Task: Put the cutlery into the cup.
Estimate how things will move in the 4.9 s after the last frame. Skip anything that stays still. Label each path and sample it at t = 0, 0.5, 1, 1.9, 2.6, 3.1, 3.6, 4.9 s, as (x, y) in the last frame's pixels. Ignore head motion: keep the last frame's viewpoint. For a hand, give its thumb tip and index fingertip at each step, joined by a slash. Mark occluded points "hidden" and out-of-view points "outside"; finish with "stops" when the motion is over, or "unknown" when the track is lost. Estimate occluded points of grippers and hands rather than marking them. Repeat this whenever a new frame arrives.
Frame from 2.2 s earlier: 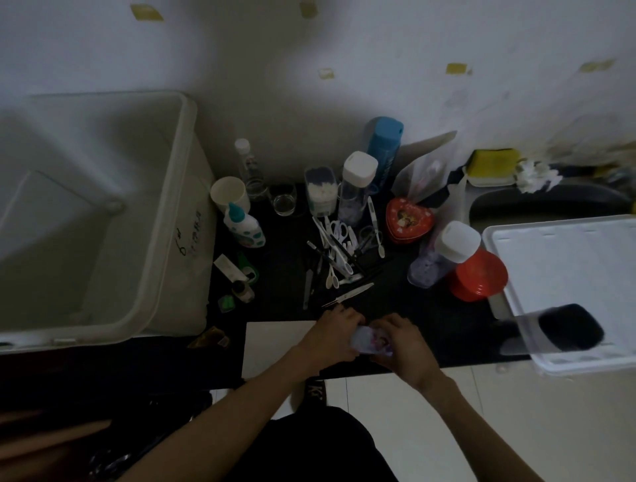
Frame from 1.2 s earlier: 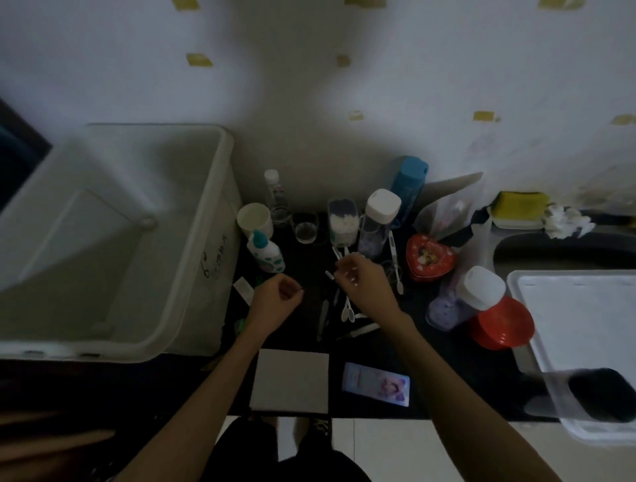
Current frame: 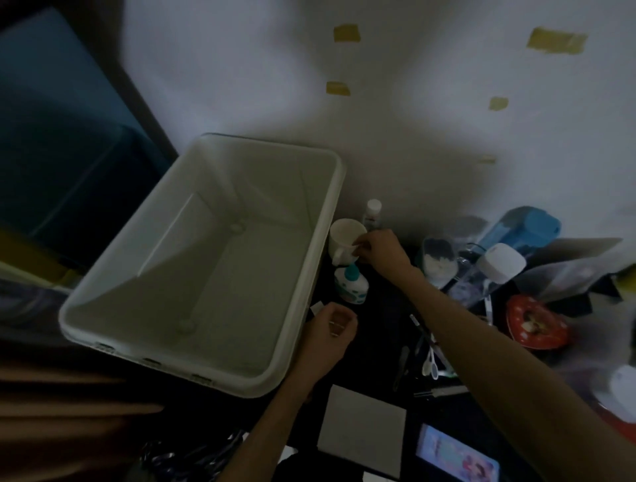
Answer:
white mug: (347, 241) (386, 268) (388, 324) (393, 341) (392, 333) (393, 336) stops
white and grey toothbrush: hidden hidden (440, 328) (470, 311) (417, 311) (419, 314) stops
small green and white tube: hidden (461, 380) (461, 380) (461, 380) (449, 376) (495, 331) (401, 342) (393, 343)
bunch of white toothbrushes: (430, 360) (430, 360) (430, 360) (430, 360) (430, 360) (430, 360) (430, 360) (465, 327)
left hand: (354, 320)/(353, 318) (354, 271)/(381, 280) (373, 321)/(393, 311) (379, 319)/(399, 323) (389, 319)/(407, 321) (382, 323)/(408, 328) (387, 322)/(407, 324) (381, 324)/(404, 329)
right hand: (361, 252)/(359, 251) (410, 289)/(409, 278) (439, 360)/(454, 346) (523, 317)/(510, 304) (454, 385)/(446, 374) (505, 330)/(507, 317) (451, 363)/(453, 360) (486, 342)/(486, 363)

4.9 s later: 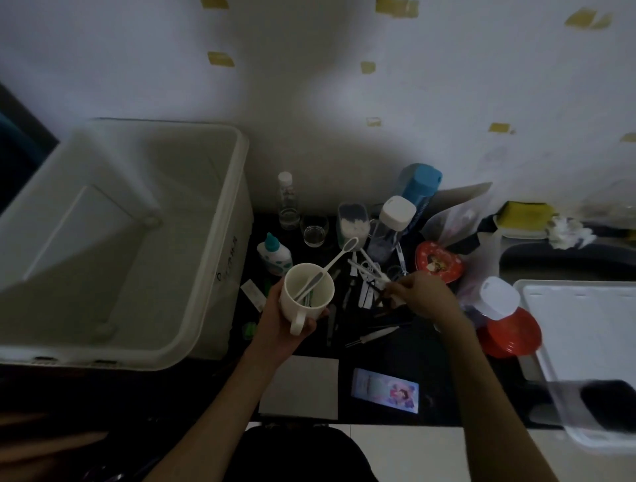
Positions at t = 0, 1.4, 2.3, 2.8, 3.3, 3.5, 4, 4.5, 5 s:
white and grey toothbrush: (326, 269) (325, 264) (328, 263) (323, 255) (313, 258) stops
bunch of white toothbrushes: (372, 272) (333, 270) (335, 269) (332, 260) (322, 264) stops
white toothbrush: (401, 259) (404, 267) (412, 247) (338, 260) (329, 265) stops
right hand: (390, 282)/(392, 300) (411, 308)/(412, 302) (436, 238)/(448, 231) (410, 224)/(401, 230) (365, 290)/(384, 283) (367, 289)/(383, 292) (370, 295)/(382, 295) (379, 280)/(384, 291) (371, 286)/(384, 290)

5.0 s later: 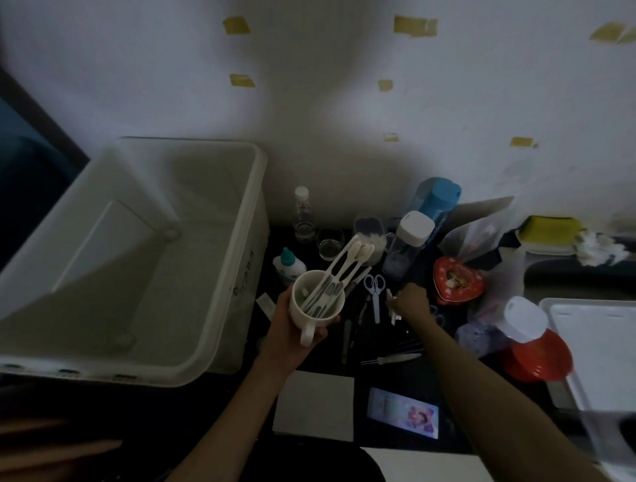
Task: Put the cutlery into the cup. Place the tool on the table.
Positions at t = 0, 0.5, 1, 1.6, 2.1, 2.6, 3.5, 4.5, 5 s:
white mug: (316, 301) (322, 302) (324, 301) (306, 298) (313, 295) (324, 298) (337, 271) (328, 273) (328, 273)
white and grey toothbrush: (331, 271) (336, 273) (347, 259) (318, 265) (326, 264) (343, 261) (341, 247) (330, 249) (330, 249)
bunch of white toothbrushes: (339, 277) (345, 279) (360, 259) (325, 270) (333, 269) (354, 258) (348, 250) (336, 251) (336, 251)
white toothbrush: (347, 279) (353, 280) (371, 259) (335, 270) (343, 269) (365, 256) (354, 250) (341, 250) (341, 250)
bunch of small white tubes: (392, 306) (381, 275) (329, 300) (313, 301) (319, 300) hidden hidden hidden hidden
small white tube: hidden hidden hidden (362, 268) (373, 272) (344, 286) hidden hidden hidden
left hand: (302, 288)/(331, 289) (308, 289)/(334, 291) (310, 289)/(335, 290) (290, 288)/(319, 285) (306, 283)/(328, 284) (317, 292)/(332, 288) (329, 328)/(339, 343) (272, 385)/(276, 356) (245, 378)/(255, 375)
right hand: (388, 302)/(401, 307) (386, 267)/(383, 257) (335, 293)/(326, 280) (370, 284)/(359, 268) (374, 279)/(375, 274) (339, 290)/(340, 274) (321, 282)/(337, 261) (368, 342)/(369, 333) (354, 380)/(352, 370)

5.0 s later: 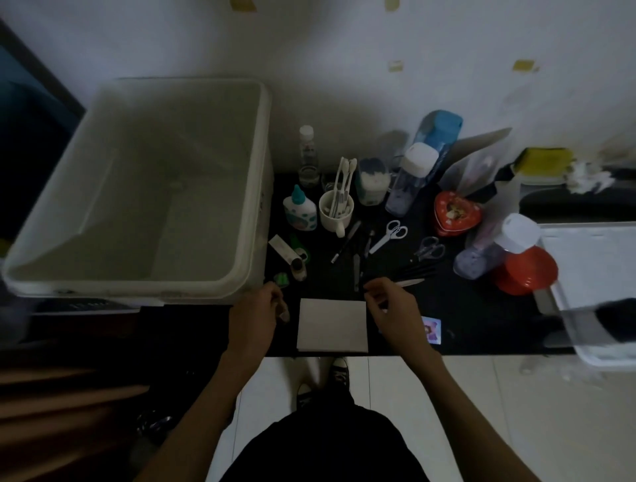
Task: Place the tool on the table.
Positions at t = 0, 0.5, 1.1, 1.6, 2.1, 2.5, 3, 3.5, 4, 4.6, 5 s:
brown packet: (283, 310) (325, 273) (315, 269) (326, 270) (324, 269) (324, 269) (324, 269) (324, 269) (318, 262) (311, 260) (309, 258)
small bottle with dark cap: (298, 268) (297, 269) (297, 270) (302, 274) (311, 279) stops
white bottle with teal cap: (300, 210) (300, 210) (300, 210) (300, 210) (300, 210) (302, 211) (311, 211) (363, 239) (351, 269) (333, 268) (330, 269)
left hand: (272, 300)/(280, 297) (300, 283)/(295, 264) (298, 277)/(301, 262) (307, 279)/(307, 269) (308, 249)/(310, 232) (298, 210)/(299, 192) (306, 194)/(304, 190) (304, 267)/(306, 237) (322, 271)/(316, 260) (319, 270)/(312, 275) (278, 297)/(280, 277)
right hand: (369, 296)/(366, 288) (333, 275)/(332, 269) (324, 275)/(319, 268) (334, 274)/(331, 270) (365, 254)/(363, 247) (358, 227)/(357, 224) (337, 214)/(342, 191) (358, 232)/(369, 216) (347, 271)/(353, 253) (324, 260)/(342, 248) (356, 253)/(350, 237)

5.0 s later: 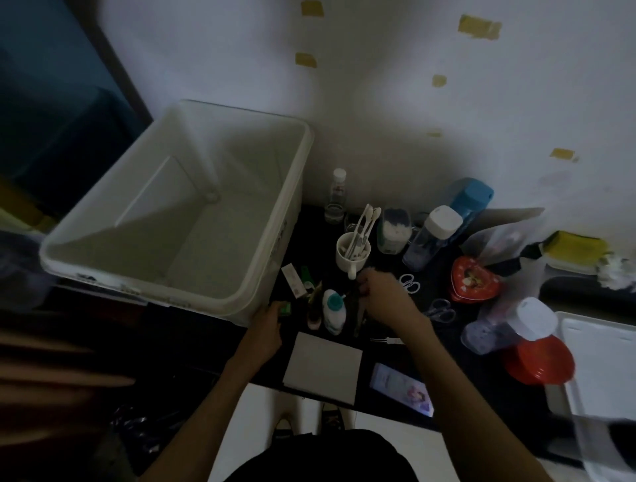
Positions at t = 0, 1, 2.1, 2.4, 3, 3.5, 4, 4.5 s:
small green container: (284, 309) (298, 273) (299, 280) stops
small flat white box: (293, 280) (299, 258) (306, 263) stops
large black-handled scissors: (388, 340) hidden (400, 341) (403, 345) (408, 332) (377, 299) (362, 304) (371, 305)
grey-handled scissors: (439, 312) (439, 312) (439, 312) (439, 312) (439, 312) (424, 306) (422, 305) (428, 313)
left hand: (277, 325)/(284, 306) (304, 271)/(306, 267) (378, 348)/(381, 342) (387, 347)/(393, 336) (383, 328)/(394, 328) (384, 303)/(389, 304) (367, 300)/(374, 303) (377, 299)/(387, 301)
right hand: (362, 301)/(360, 283) (309, 264)/(312, 270) (417, 355)/(412, 336) (424, 355)/(421, 341) (432, 341)/(432, 325) (428, 314)/(425, 304) (426, 314)/(423, 308) (419, 301)/(421, 294)

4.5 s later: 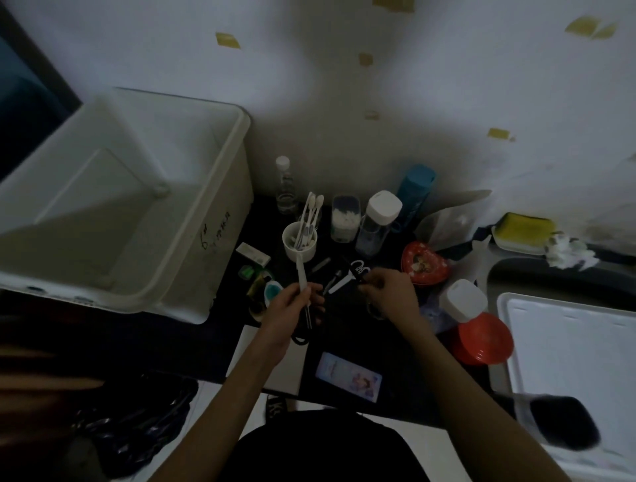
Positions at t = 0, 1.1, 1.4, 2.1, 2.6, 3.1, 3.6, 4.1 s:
large black-handled scissors: (303, 294) (329, 294) (329, 296) (256, 289) (249, 290) (276, 281) (297, 276) (317, 279)
grey-handled scissors: (373, 300) (337, 324) (342, 324) (274, 309) (267, 313) (290, 311) hidden hidden
bunch of slim dark grooming tools: (308, 303) (308, 303) (308, 303) (308, 303) (310, 305) (341, 239) (329, 256) (343, 267)
left hand: (309, 288)/(321, 289) (333, 299)/(317, 296) (339, 305)/(350, 296) (268, 285)/(278, 286) (259, 284)/(273, 287) (284, 280)/(296, 287) (325, 292)/(309, 293) (331, 294)/(301, 276)
right hand: (361, 289)/(365, 281) (330, 284)/(322, 287) (329, 281)/(324, 282) (327, 305)/(317, 287) (320, 303)/(307, 288) (340, 248)/(335, 242) (335, 254)/(316, 254) (325, 263)/(314, 264)

